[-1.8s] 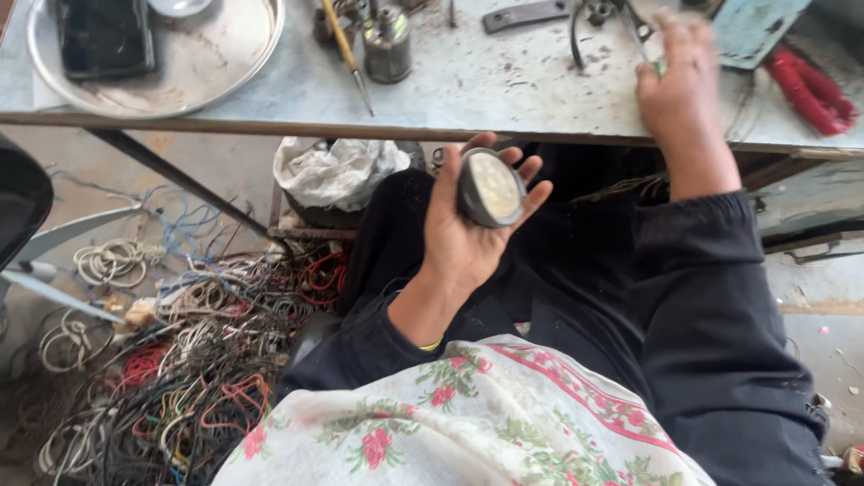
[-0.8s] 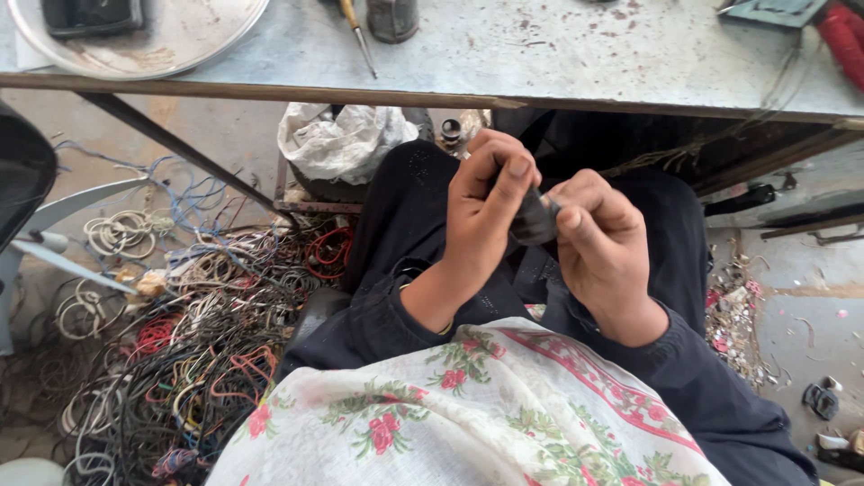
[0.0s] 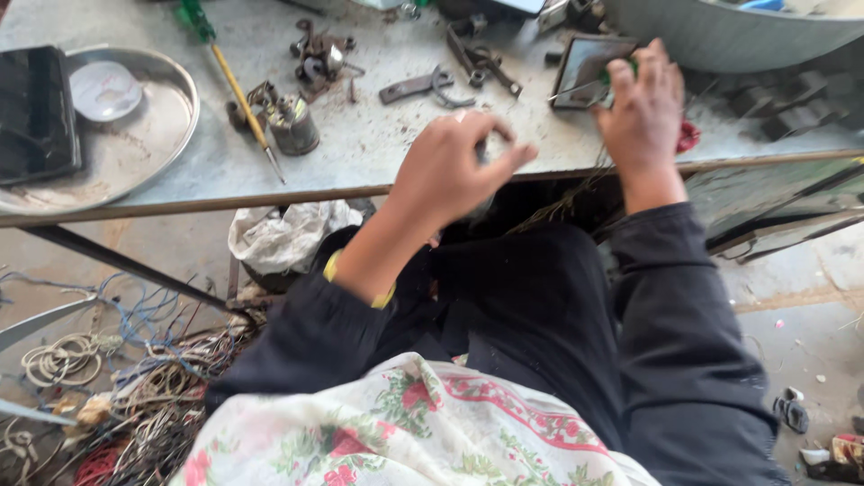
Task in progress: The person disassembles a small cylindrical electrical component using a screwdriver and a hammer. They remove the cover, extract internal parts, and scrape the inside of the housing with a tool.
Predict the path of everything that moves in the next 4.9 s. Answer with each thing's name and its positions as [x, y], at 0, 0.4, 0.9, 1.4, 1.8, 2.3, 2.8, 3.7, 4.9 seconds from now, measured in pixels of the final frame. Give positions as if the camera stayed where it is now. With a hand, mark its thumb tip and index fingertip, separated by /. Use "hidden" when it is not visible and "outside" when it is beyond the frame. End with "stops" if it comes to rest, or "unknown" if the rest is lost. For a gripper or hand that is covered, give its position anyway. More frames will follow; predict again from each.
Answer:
round black finned lamp housing: [475, 203] [507, 149] [537, 98] [511, 79] [387, 186] [408, 206] [577, 166] [549, 121] [380, 257]
small green screwdriver: [607, 78] [604, 108] [599, 145] [595, 182] [492, 151] [502, 152] stops
square gray metal box: [591, 72] [604, 58] [601, 66] [590, 69] stops
left hand: [528, 158]/[499, 150] [604, 58]/[563, 35] [594, 81]/[568, 40] [510, 47]/[496, 28] [390, 177]/[361, 148] [389, 209]/[378, 171] [421, 231]/[392, 182] [467, 254]/[424, 177] [315, 253]/[369, 207]
right hand: [591, 98]/[615, 56] [587, 102]/[599, 74] [588, 129]/[591, 116] [586, 182]/[594, 170] [469, 170]/[481, 152] [483, 237]/[477, 212] [560, 194]/[572, 172] [542, 159]/[568, 130] [465, 248]/[461, 243]

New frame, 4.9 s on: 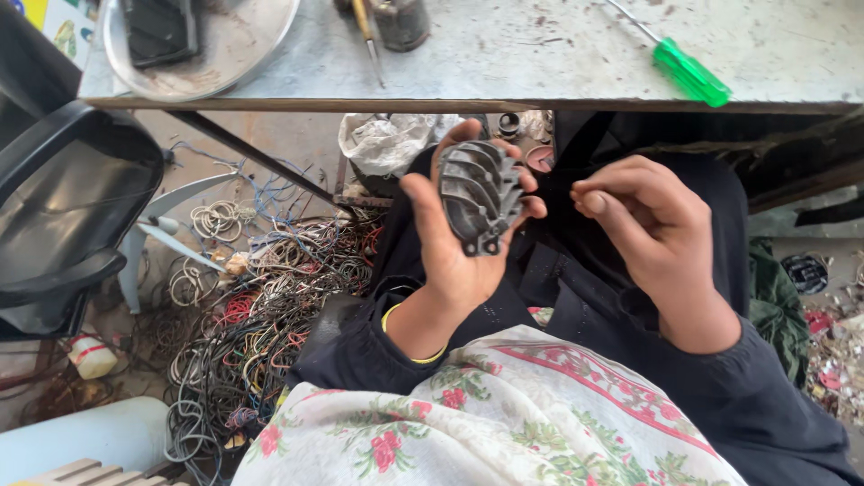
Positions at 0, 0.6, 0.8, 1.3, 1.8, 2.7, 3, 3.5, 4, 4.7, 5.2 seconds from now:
round black finned lamp housing: [479, 193] [494, 223] [506, 237] [518, 241] [515, 226] [533, 243] [533, 223] [530, 257] [540, 245] [526, 218] [495, 244]
clear dimpled round lens: hidden hidden hidden hidden hidden [546, 251] [544, 234] [545, 260] [534, 249] [523, 223] [486, 246]
left hand: [403, 181]/[475, 129] [411, 219]/[487, 176] [452, 254]/[490, 182] [489, 270]/[501, 190] [524, 256]/[491, 172] [545, 237]/[534, 203] [539, 231]/[527, 192] [506, 192]/[577, 162] [500, 185]/[577, 177] [485, 195]/[537, 148] [419, 220]/[514, 178]
right hand: [590, 198]/[586, 191] [508, 305]/[508, 272] [523, 314]/[531, 276] [523, 317]/[548, 285] [519, 301]/[550, 262] [569, 275]/[576, 219] [568, 246]/[566, 198] [572, 240]/[571, 206] [560, 252]/[570, 226] [563, 234]/[568, 214] [529, 294]/[573, 233]

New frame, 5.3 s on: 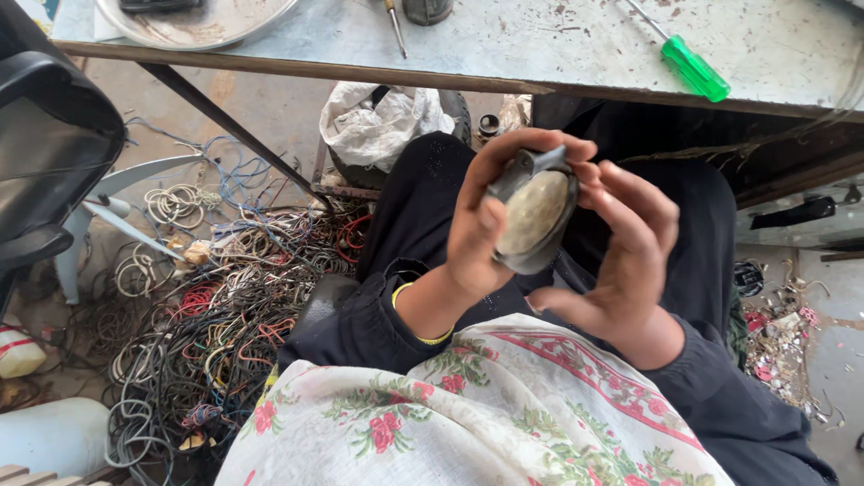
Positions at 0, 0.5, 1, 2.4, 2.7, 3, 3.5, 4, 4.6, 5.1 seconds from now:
round black finned lamp housing: [535, 212] [552, 197] [459, 136] [236, 132] [267, 129] [371, 140] [437, 132] [542, 287] stops
long yellow screwdriver with green handle: [396, 24] [396, 24] [396, 24] hidden [619, 107] [567, 201] [546, 181] [796, 239] [669, 254] [830, 252]
clear dimpled round lens: [533, 212] [539, 198] [451, 139] [291, 135] [315, 128] [391, 140] [444, 136] hidden hidden hidden
left hand: [487, 213]/[544, 157] [522, 202]/[521, 136] [389, 114]/[428, 71] [241, 137]/[249, 58] [253, 131]/[272, 55] [337, 126]/[356, 59] [424, 118]/[450, 44] [615, 262]/[638, 231] [630, 278]/[638, 269] [614, 258]/[642, 212]
right hand: [531, 298]/[602, 193] [557, 269]/[561, 207] [689, 153]/[696, 137] outside outside [740, 48]/[710, 72] [565, 164]/[542, 165] outside outside [847, 285]/[836, 230]

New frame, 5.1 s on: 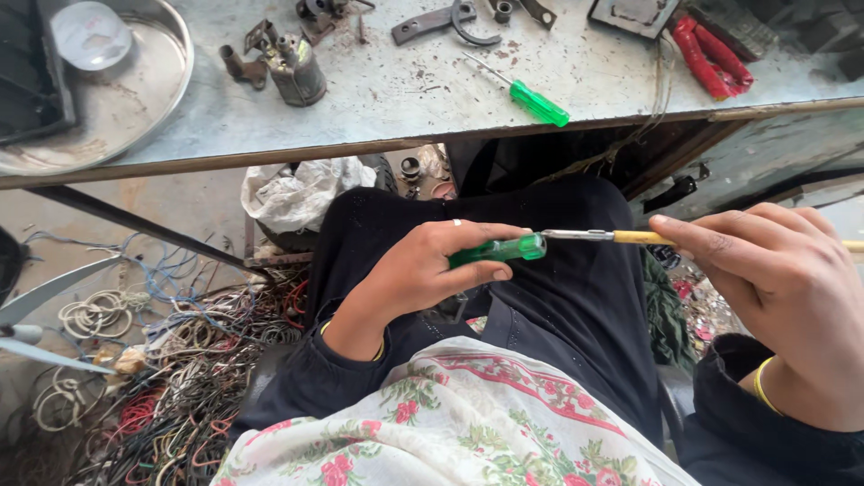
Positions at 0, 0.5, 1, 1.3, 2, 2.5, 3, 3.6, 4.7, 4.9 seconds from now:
round black finned lamp housing: [448, 311] [448, 311] [448, 311] [408, 228] [397, 174] [303, 165] [279, 176] [278, 173] [261, 187] [267, 188]
long yellow screwdriver with green handle: [648, 239] [649, 254] [652, 231] [739, 165] [651, 155] [457, 219] [470, 253] [467, 261] [461, 291] [488, 265]
clear dimpled round lens: hidden hidden hidden [416, 219] hidden hidden hidden hidden [284, 179] [289, 178]
left hand: [508, 277]/[523, 232] [507, 291]/[516, 267] [505, 261]/[529, 260] [361, 164]/[421, 164] [357, 168]/[404, 153] [267, 156]/[333, 143] [241, 180]/[277, 135] [250, 181]/[272, 137] [263, 217]/[256, 110] [279, 210]/[257, 113]
right hand: [685, 256]/[662, 216] [656, 283]/[622, 243] [644, 247]/[621, 224] [733, 208]/[738, 189] [626, 235]/[654, 185] [485, 300]/[470, 249] [517, 307]/[502, 268] [517, 318]/[496, 276] [525, 335]/[499, 297] [540, 323]/[517, 284]

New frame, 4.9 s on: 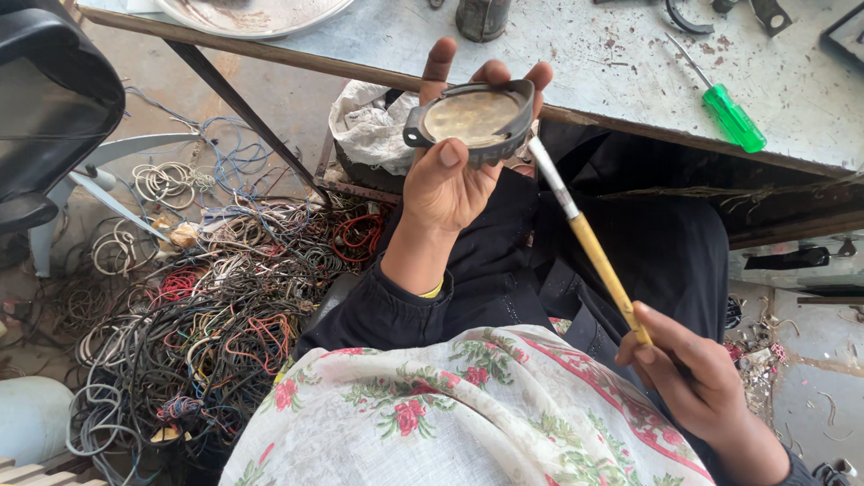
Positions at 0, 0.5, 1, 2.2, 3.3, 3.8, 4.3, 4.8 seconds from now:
round black finned lamp housing: [473, 121] [469, 111] [457, 112] [477, 153] [498, 155] [470, 131] [595, 211] [624, 248]
long yellow screwdriver with green handle: [605, 273] [578, 278] [587, 272] [577, 281] [583, 277] [592, 271] [594, 239] [819, 241]
clear dimpled round lens: [471, 116] [468, 112] [457, 111] [481, 152] [510, 157] [471, 132] [623, 217] [670, 259]
curved black lamp rim piece: hidden [505, 138] [483, 149] [480, 202] [503, 196] [474, 165] [565, 189] [694, 224]
left hand: [460, 149]/[456, 34] [450, 142]/[451, 31] [407, 101]/[440, 65] [447, 101]/[486, 122] [474, 107]/[507, 121] [419, 86]/[460, 88] [585, 168]/[612, 167] [622, 253]/[660, 201]
right hand: [641, 350]/[635, 303] [627, 353]/[617, 303] [625, 347]/[621, 297] [629, 350]/[618, 308] [623, 354]/[618, 306] [636, 347]/[631, 300] [606, 285]/[633, 246] [757, 272]/[778, 263]

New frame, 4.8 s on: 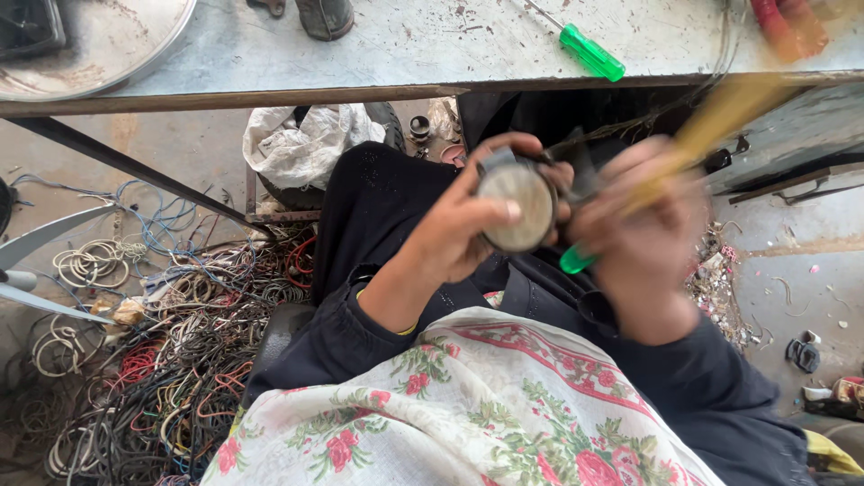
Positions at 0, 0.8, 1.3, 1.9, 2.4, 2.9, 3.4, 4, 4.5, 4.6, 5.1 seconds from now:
round black finned lamp housing: [516, 204] [439, 155] [444, 148] [443, 149] [417, 129] [377, 125] [321, 133] [300, 135] [476, 206] [506, 224] [426, 150]
long yellow screwdriver with green handle: [675, 149] [519, 26] [457, 119] [592, 38] [578, 23] [506, 91] [500, 193] [473, 211] [519, 139] [528, 130] [565, 136]
clear dimpled round lens: [516, 207] [441, 156] [456, 148] [482, 119] [495, 70] [446, 2] stops
white round LED board: hidden hidden hidden hidden [415, 132] [374, 127] [314, 134] [297, 139] [409, 180] [427, 187] [507, 216]
curved black lamp rim piece: [578, 162] outside outside outside outside outside hidden hidden hidden hidden hidden
left hand: [514, 209]/[537, 149] [372, 115]/[437, 102] [420, 120]/[452, 96] [403, 106]/[454, 98] [370, 101]/[404, 85] [302, 100]/[370, 82] [252, 115]/[321, 85] [210, 111]/[287, 100] [497, 227]/[497, 171] [535, 246]/[539, 192] [365, 108]/[426, 111]
right hand: [634, 192]/[650, 178] [498, 88]/[514, 46] [450, 185]/[465, 129] [521, 98]/[515, 104] [510, 65]/[519, 72] [517, 149]/[505, 99] [570, 234]/[541, 188] [532, 253]/[503, 219] [505, 207]/[488, 204] [511, 210]/[493, 194] [523, 205]/[504, 177]

